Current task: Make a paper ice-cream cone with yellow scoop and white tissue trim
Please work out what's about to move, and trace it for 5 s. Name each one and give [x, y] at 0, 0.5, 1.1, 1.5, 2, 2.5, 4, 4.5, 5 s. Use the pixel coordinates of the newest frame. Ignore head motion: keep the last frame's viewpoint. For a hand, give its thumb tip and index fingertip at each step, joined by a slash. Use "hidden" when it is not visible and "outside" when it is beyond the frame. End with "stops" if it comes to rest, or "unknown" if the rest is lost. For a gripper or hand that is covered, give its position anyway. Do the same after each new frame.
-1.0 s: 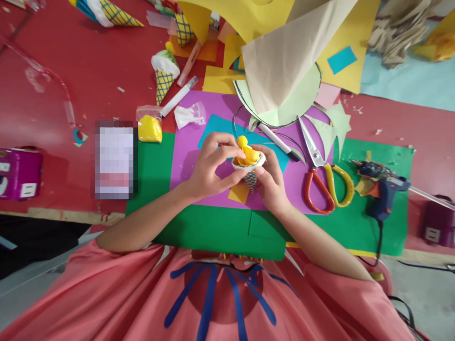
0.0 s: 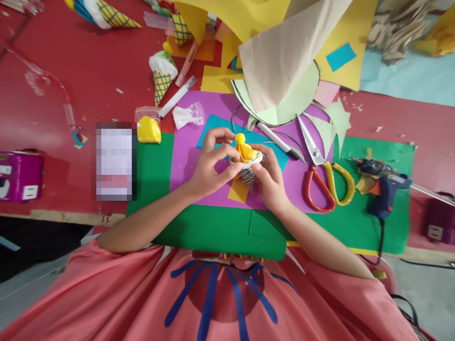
right hand: [254, 164]/[250, 149] [251, 166]/[252, 153] [248, 165]/[250, 151] [251, 166]/[249, 149] [248, 169]/[250, 154] [246, 170]/[252, 148] [243, 166]/[249, 149] [250, 163]/[252, 147] [246, 166]/[253, 146]

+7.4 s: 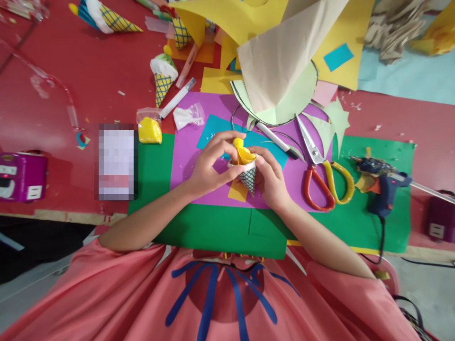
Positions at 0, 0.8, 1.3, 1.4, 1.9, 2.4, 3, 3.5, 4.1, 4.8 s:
left hand: [244, 166]/[237, 162] [245, 158]/[249, 156] [246, 158]/[249, 156] [244, 158]/[251, 155] [243, 158]/[253, 156] [242, 155]/[250, 153] [238, 153]/[247, 150] [246, 159]/[251, 154] [245, 159]/[251, 158] [241, 153]/[247, 151]

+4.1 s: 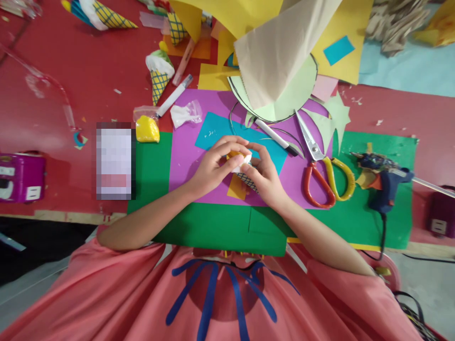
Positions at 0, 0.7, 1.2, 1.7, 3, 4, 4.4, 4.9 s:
left hand: [244, 156]/[250, 155] [239, 150]/[245, 148] [241, 151]/[247, 145] [238, 151]/[250, 142] [242, 155]/[251, 148] [242, 155]/[251, 146] [243, 157]/[252, 148] [244, 161]/[253, 151]

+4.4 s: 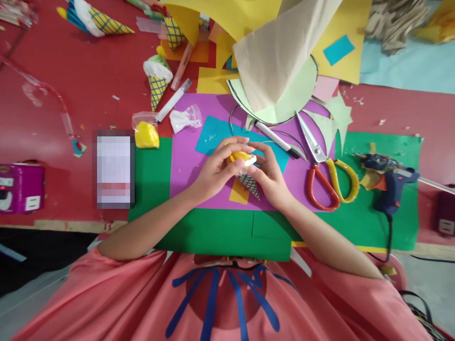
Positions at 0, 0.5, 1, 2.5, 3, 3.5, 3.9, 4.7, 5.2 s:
left hand: [245, 162]/[254, 152] [246, 166]/[255, 156] [241, 158]/[249, 151] [250, 168]/[255, 158] [246, 161]/[250, 153] [247, 163]/[250, 154] [248, 165]/[252, 156] [244, 161]/[249, 148] [247, 165]/[251, 163]

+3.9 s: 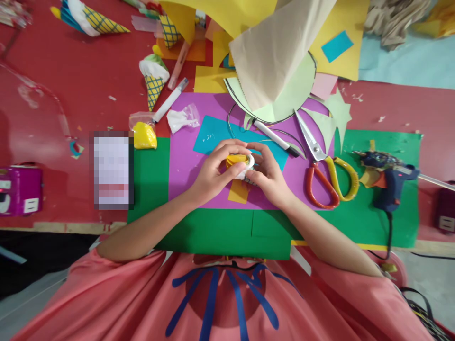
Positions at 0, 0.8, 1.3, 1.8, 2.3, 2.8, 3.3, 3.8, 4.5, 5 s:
paper ice-cream cone with yellow scoop and white trim: [244, 165] [241, 164] [241, 169] [241, 168] [238, 168] [242, 155] [245, 158] stops
left hand: [246, 164]/[250, 155] [241, 161]/[246, 147] [245, 164]/[249, 162] [245, 165]/[250, 162] [239, 159]/[246, 155] [232, 160]/[235, 146] [242, 161]/[240, 156] [241, 162]/[243, 158] [237, 161]/[235, 159] [243, 164]/[240, 168]

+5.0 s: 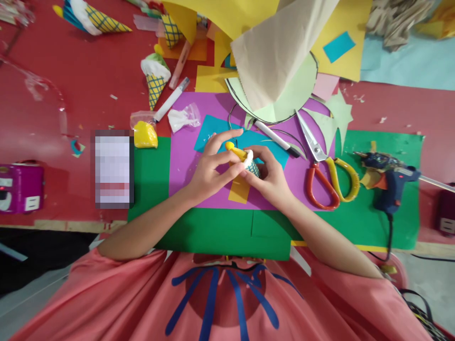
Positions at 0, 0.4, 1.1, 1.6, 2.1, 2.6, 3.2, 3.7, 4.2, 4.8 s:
left hand: [244, 164]/[240, 168] [241, 161]/[239, 167] [241, 163]/[239, 160] [242, 164]/[241, 167] [239, 161]/[239, 166] [237, 158]/[236, 154] [242, 164]/[239, 169] [245, 167]/[243, 170] [241, 162]/[239, 171] [239, 159]/[236, 167]
right hand: [236, 173]/[242, 152] [241, 169]/[242, 153] [240, 168]/[243, 153] [239, 167]/[243, 154] [244, 166]/[242, 152] [242, 167]/[242, 143] [242, 165]/[245, 154] [242, 164]/[257, 174] [240, 164]/[257, 174] [243, 164]/[243, 166]

